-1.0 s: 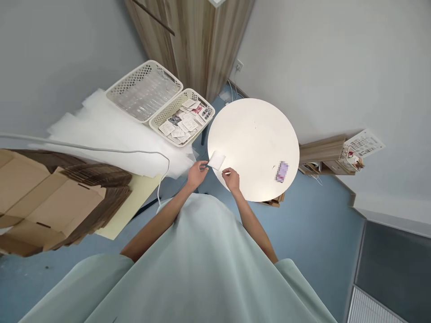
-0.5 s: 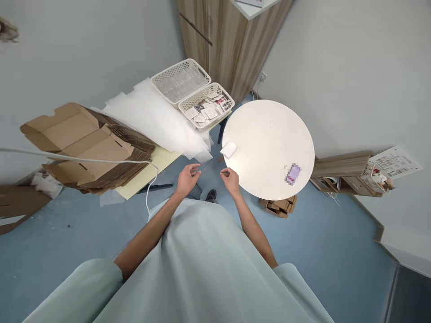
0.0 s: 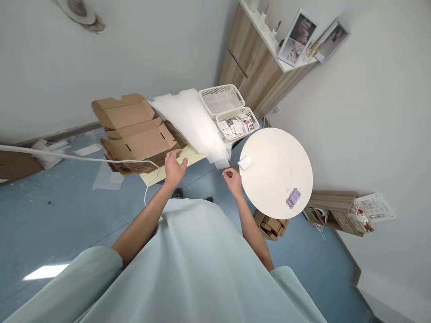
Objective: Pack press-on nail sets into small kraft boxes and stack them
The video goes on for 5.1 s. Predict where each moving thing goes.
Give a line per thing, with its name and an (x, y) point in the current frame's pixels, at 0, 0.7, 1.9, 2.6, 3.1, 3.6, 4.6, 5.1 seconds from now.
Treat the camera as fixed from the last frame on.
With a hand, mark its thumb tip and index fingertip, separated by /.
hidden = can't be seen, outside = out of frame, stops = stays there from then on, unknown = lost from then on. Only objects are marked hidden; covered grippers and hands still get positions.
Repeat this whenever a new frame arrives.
small folding kraft box: (135, 132) (131, 129) (161, 106) (271, 157) (274, 178) (269, 179) stops
left hand: (185, 158)/(182, 151) (159, 148)/(165, 151) (174, 140)/(192, 136) (254, 180)/(264, 182) (258, 190)/(262, 194) (247, 182)/(252, 183) (252, 179)/(255, 172) (256, 177)/(258, 175)
right hand: (224, 173)/(223, 174) (173, 158)/(171, 156) (205, 121)/(218, 123) (282, 182)/(283, 188) (276, 195)/(278, 201) (274, 186)/(277, 184) (258, 192)/(271, 182) (258, 192)/(271, 182)

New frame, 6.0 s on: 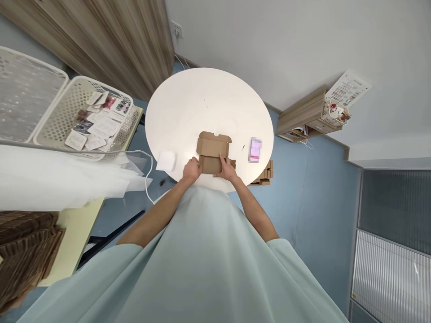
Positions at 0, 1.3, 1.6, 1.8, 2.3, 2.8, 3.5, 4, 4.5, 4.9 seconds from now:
white foam-wrapped packet: (166, 161) (166, 161) (166, 161) (166, 161) (166, 161) (166, 161) (166, 161) (169, 162) (172, 161) (189, 168)
left hand: (199, 167)/(198, 162) (204, 174)/(204, 153) (204, 172)/(203, 154) (204, 172)/(203, 154) (204, 174)/(202, 156) (203, 175)/(204, 159) (195, 166)/(194, 164) (171, 164)/(160, 158) (173, 164)/(165, 157) (187, 170)/(179, 166)
right hand: (211, 178)/(219, 153) (211, 177)/(218, 153) (215, 173)/(222, 153) (234, 164)/(239, 157) (232, 167)/(231, 168) (224, 169)/(224, 171) (225, 168)/(227, 170) (220, 169)/(220, 173) (216, 170)/(216, 173) (208, 172)/(212, 173)

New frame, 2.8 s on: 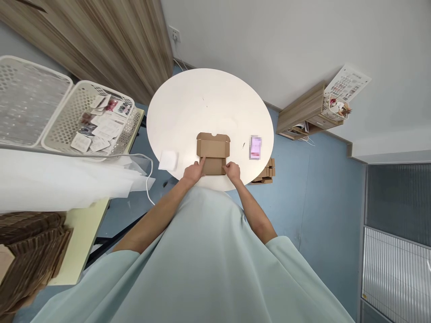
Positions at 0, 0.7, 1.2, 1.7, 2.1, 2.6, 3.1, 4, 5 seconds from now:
white foam-wrapped packet: (168, 161) (168, 161) (171, 161) (173, 161) (190, 166) (211, 168) (212, 166) (211, 166) hidden
left hand: (204, 173)/(204, 157) (196, 164)/(195, 163) (173, 163)/(161, 158) (174, 163)/(166, 157) (188, 168)/(181, 165) (209, 169)/(203, 166) (208, 171)/(206, 165) (202, 152)/(191, 139) (205, 165)/(207, 152)
right hand: (225, 167)/(225, 168) (226, 165)/(228, 167) (221, 166)/(221, 170) (216, 168)/(217, 171) (209, 170)/(213, 170) (215, 168)/(221, 167) (217, 167)/(219, 165) (227, 147)/(232, 143) (227, 165)/(227, 155)

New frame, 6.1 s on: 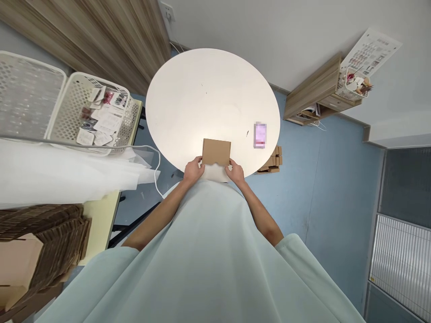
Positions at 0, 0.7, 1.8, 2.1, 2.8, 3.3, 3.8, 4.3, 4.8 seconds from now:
small folding kraft box: (216, 153) (216, 149) (219, 156) (218, 158) (217, 159) (216, 161) (220, 161) (227, 167) (255, 176)
left hand: (201, 164)/(203, 157) (200, 157)/(202, 154) (205, 152)/(206, 155) (206, 156)/(206, 152) (207, 158)/(206, 154) (207, 160)/(205, 157) (212, 167)/(208, 158) (223, 178)/(219, 172) (254, 192)/(249, 186)
right hand: (227, 166)/(226, 160) (228, 161)/(226, 158) (233, 157)/(230, 158) (232, 158)/(231, 154) (232, 158)/(230, 154) (232, 159)/(230, 155) (237, 163)/(236, 156) (242, 175)/(242, 167) (276, 192)/(273, 184)

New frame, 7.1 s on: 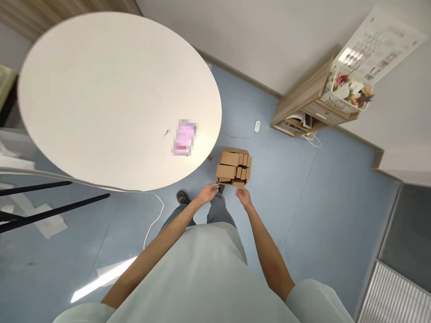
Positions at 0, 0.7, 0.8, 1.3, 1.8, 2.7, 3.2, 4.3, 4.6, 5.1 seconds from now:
left hand: (220, 190)/(220, 187) (127, 212)/(144, 201) (92, 221)/(112, 207) outside/(7, 205) outside outside outside outside outside outside
right hand: (235, 187)/(236, 190) (162, 199)/(172, 193) (131, 209)/(143, 202) (34, 215)/(57, 205) outside outside outside outside outside outside

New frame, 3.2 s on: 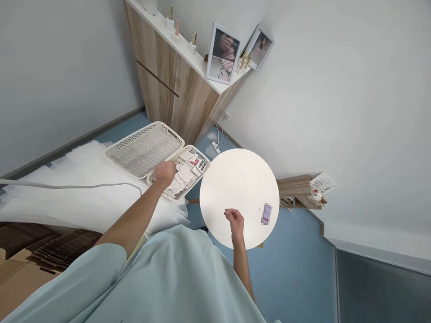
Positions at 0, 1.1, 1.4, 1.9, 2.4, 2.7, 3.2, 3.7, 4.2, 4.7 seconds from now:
card of pink press-on nails: (176, 167) (262, 207) (261, 210) (255, 205) (254, 207) (254, 208) (255, 209) (250, 204) (255, 207) (255, 212)
left hand: (177, 166)/(175, 168) (262, 211)/(252, 213) (262, 215)/(259, 211) (258, 214)/(248, 198) (253, 210)/(246, 205) (252, 205)/(250, 204) (258, 213)/(255, 209) (254, 213)/(245, 195) (255, 207)/(246, 205) (257, 208)/(248, 207)
right hand: (227, 211)/(227, 211) (268, 210)/(263, 211) (267, 212)/(261, 213) (259, 209)/(258, 209) (262, 205)/(258, 208) (263, 205)/(258, 208) (262, 205)/(255, 205) (260, 204)/(256, 207) (264, 206)/(258, 208) (263, 209)/(258, 213)

